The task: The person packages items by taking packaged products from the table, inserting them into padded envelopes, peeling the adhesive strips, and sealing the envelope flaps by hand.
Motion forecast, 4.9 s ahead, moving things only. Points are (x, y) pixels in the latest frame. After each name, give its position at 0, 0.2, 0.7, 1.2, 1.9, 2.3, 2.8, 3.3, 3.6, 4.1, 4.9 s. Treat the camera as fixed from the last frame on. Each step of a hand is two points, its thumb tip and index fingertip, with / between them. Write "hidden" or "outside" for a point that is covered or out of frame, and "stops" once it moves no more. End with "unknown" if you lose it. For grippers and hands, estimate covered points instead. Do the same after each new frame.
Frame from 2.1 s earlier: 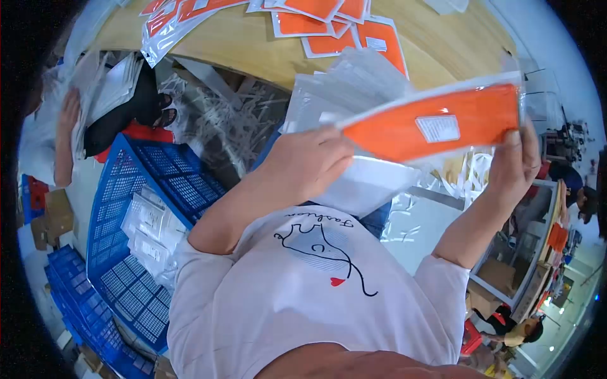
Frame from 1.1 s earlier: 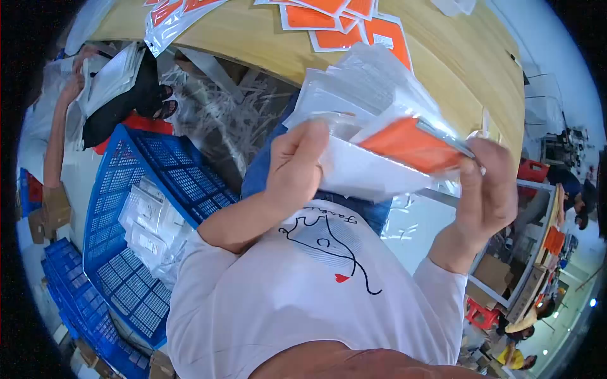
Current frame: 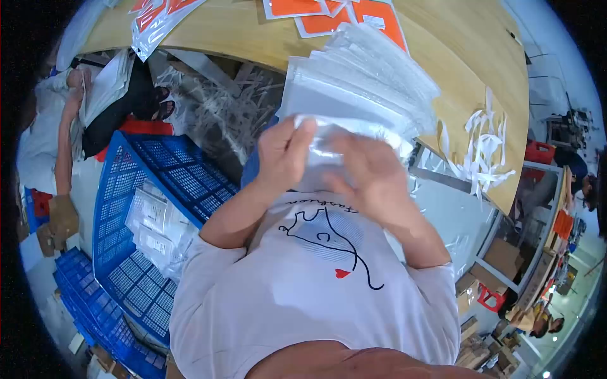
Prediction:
white padded envelope: (327, 153) (329, 153) (325, 157) (355, 151) (354, 167) (359, 187) (366, 167) (353, 165) (356, 162) (324, 186) hidden
orange product in plastic sleeve: (379, 23) (379, 23) (379, 23) (379, 23) (379, 23) (379, 23) (379, 23) (379, 23) (379, 23) (379, 23) (425, 68)
white adhesive backing strip: hidden hidden (335, 114) (352, 121) (350, 126) (353, 149) (455, 144) (453, 145) (453, 145) hidden hidden
left hand: (318, 129)/(321, 137) (306, 123)/(311, 131) (329, 138)/(329, 133) (331, 140)/(337, 134) (337, 136)/(336, 131) (347, 157)/(349, 147) (336, 155)/(341, 142) (310, 157)/(333, 145) (312, 152)/(330, 145) (242, 188)/(252, 184) (319, 147)/(330, 133)
right hand: (335, 177)/(337, 143) (342, 162)/(347, 133) (336, 154)/(336, 134) (431, 147)/(428, 142) (425, 171)/(422, 163) (371, 171)/(369, 165) (441, 173)/(446, 160) (400, 162)/(400, 158) (417, 157)/(420, 150) (464, 126)/(459, 114) (429, 123)/(429, 95)

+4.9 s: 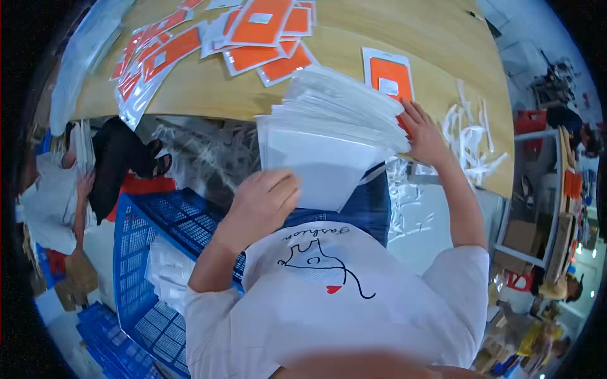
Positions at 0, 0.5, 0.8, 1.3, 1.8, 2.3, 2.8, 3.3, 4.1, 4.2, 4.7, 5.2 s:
orange product in plastic sleeve: (389, 81) (449, 96) (466, 126) (397, 126) (368, 184) (321, 201) hidden hidden hidden hidden hidden hidden
white padded envelope: (318, 166) (326, 174) (321, 180) (333, 199) (316, 215) (316, 225) (343, 203) (342, 195) (340, 198) (336, 196) (344, 194) (334, 208)
white adhesive backing strip: hidden hidden hidden hidden hidden hidden hidden hidden hidden hidden (348, 156) (324, 177)
left hand: (295, 194)/(300, 181) (308, 153)/(309, 136) (305, 147)/(308, 135) (311, 193)/(315, 185) (285, 182)/(286, 163) (298, 190)/(317, 178) (300, 167)/(313, 161) (306, 162)/(312, 154) (318, 175)/(317, 173) (313, 171)/(314, 167) (322, 179)/(325, 176) (330, 187)/(332, 175)
right hand: (404, 136)/(397, 109) (478, 131)/(476, 126) (546, 150)/(537, 144) (512, 111)/(503, 96) (437, 163)/(433, 148) (354, 221)/(342, 203) (347, 212)/(346, 196) (346, 213)/(350, 198) (346, 207)/(354, 189) (350, 200)/(355, 183) (362, 204)/(366, 191) (336, 192)/(334, 181)

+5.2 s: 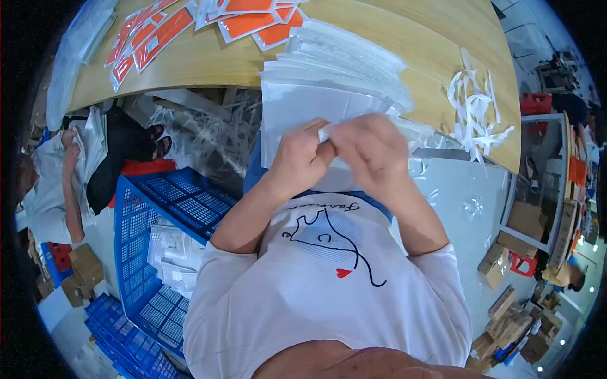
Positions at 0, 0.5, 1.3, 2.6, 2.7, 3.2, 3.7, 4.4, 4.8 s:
white padded envelope: (340, 166) (358, 151) (358, 155) hidden hidden hidden hidden hidden hidden
orange product in plastic sleeve: (247, 5) (247, 5) (247, 5) hidden hidden hidden (303, 2) (427, 118) (398, 57)
white padded envelope: (303, 106) (303, 106) (303, 106) (303, 106) (303, 106) (303, 106) (303, 106) (315, 135) (338, 138)
white adhesive backing strip: (327, 133) (526, 144) hidden hidden hidden hidden hidden hidden hidden
left hand: (334, 146)/(336, 133) (326, 138)/(328, 128) (318, 154)/(331, 136) (213, 53)/(208, 36) (238, 23)/(234, 5) (242, 14)/(241, 11) (223, 30)/(219, 18) (313, 125)/(321, 106) (314, 122)/(319, 109)
right hand: (342, 146)/(339, 133) (516, 147)/(515, 134) (406, 151)/(402, 142) (274, 294)/(261, 247) (253, 283)/(241, 246) (288, 203)/(249, 190) (418, 55)/(427, 32) (485, 123)/(492, 106) (487, 71)/(502, 48)

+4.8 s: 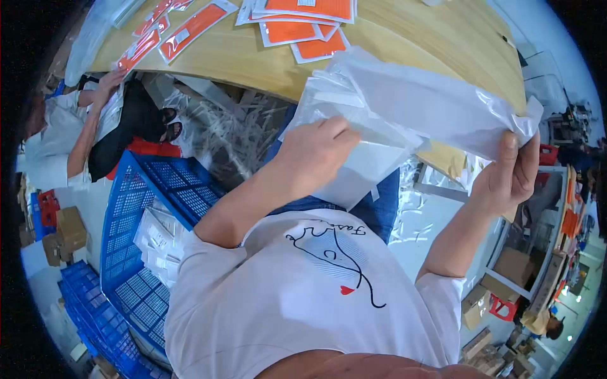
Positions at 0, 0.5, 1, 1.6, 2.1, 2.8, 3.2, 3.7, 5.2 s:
orange product in plastic sleeve: (432, 106) (399, 172) hidden hidden hidden hidden hidden hidden hidden
white padded envelope: (360, 169) (349, 187) (335, 165) (330, 166) (330, 175) (351, 177) (352, 173) (354, 172) (324, 203)
white adhesive backing strip: hidden hidden hidden (350, 132) (337, 141) (349, 156) (354, 147) (447, 154) (397, 176)
left hand: (341, 148)/(348, 138) (326, 155)/(328, 152) (313, 140)/(319, 158) (319, 150)/(317, 158) (330, 157)/(328, 152) (340, 165)/(345, 152) (339, 162)/(347, 149) (327, 165)/(339, 148) (263, 210)/(270, 192)
right hand: (507, 136)/(525, 117) (438, 174)/(462, 137) (339, 184)/(343, 159) (345, 172)/(350, 154) (340, 164)/(341, 150) (372, 164)/(369, 156) (387, 176)/(388, 169) (477, 166)/(475, 168) (420, 172)/(416, 165)

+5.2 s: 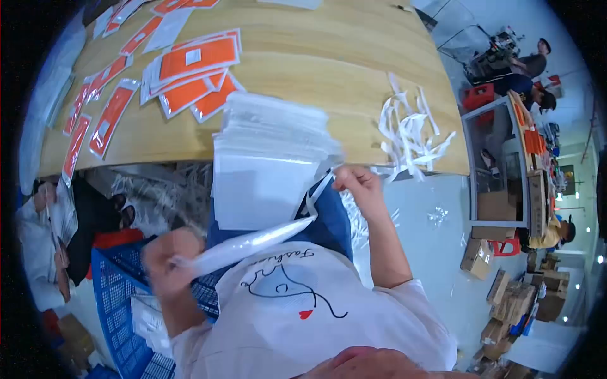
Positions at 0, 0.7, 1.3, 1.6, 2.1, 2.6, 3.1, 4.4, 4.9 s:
orange product in plastic sleeve: (196, 57) (196, 57) (183, 52) (164, 68) (347, 155) (384, 148) (333, 108) (294, 191) (285, 194)
white padded envelope: (261, 189) (261, 189) (261, 189) (261, 189) (261, 189) (261, 199) (275, 193) (279, 223) (282, 215)
left hand: (199, 270)/(196, 255) (129, 183)/(122, 163) (137, 75)/(135, 67) (85, 129)/(82, 112) (269, 229)/(273, 214) (253, 166)/(251, 151) (245, 192)/(247, 181) (250, 191)/(265, 193) (253, 192)/(269, 195)
right hand: (339, 177)/(334, 172) (348, 163)/(345, 158) (391, 155)/(389, 150) (365, 149)/(369, 127) (423, 159)/(438, 142) (440, 164)/(448, 148) (391, 115)/(398, 95) (313, 202)/(303, 187) (287, 217)/(283, 199)

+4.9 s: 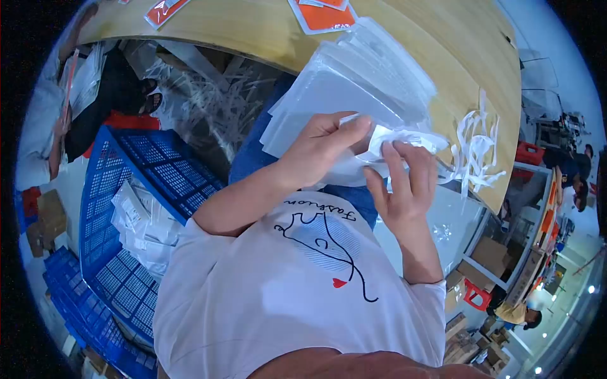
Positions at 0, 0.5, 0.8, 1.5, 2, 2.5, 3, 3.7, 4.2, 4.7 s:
white padded envelope: (365, 161) (388, 182) (369, 167) (372, 159) (366, 173) (361, 170) (369, 175) hidden hidden hidden
white adhesive backing strip: hidden hidden (391, 119) (458, 140) hidden hidden hidden hidden hidden hidden
stack of orange packaged products: (322, 11) (322, 11) (322, 11) (322, 11) (322, 11) (322, 11) (322, 11) (322, 11) outside (412, 51)
left hand: (363, 123)/(374, 136) (393, 153)/(399, 158) (369, 133)/(363, 143) (366, 135)/(369, 129) (354, 138)/(373, 132) (332, 135)/(349, 135) (348, 155)/(361, 146) (106, 143)/(96, 120) outside (380, 26)/(379, 12)
right hand: (376, 166)/(387, 147) (387, 190)/(389, 168) (383, 165)/(382, 144) (496, 155)/(493, 151) (421, 179)/(430, 163) (413, 184)/(416, 170) (429, 172)/(423, 161) (444, 88)/(434, 81) (478, 168)/(474, 161) (458, 63)/(457, 57)

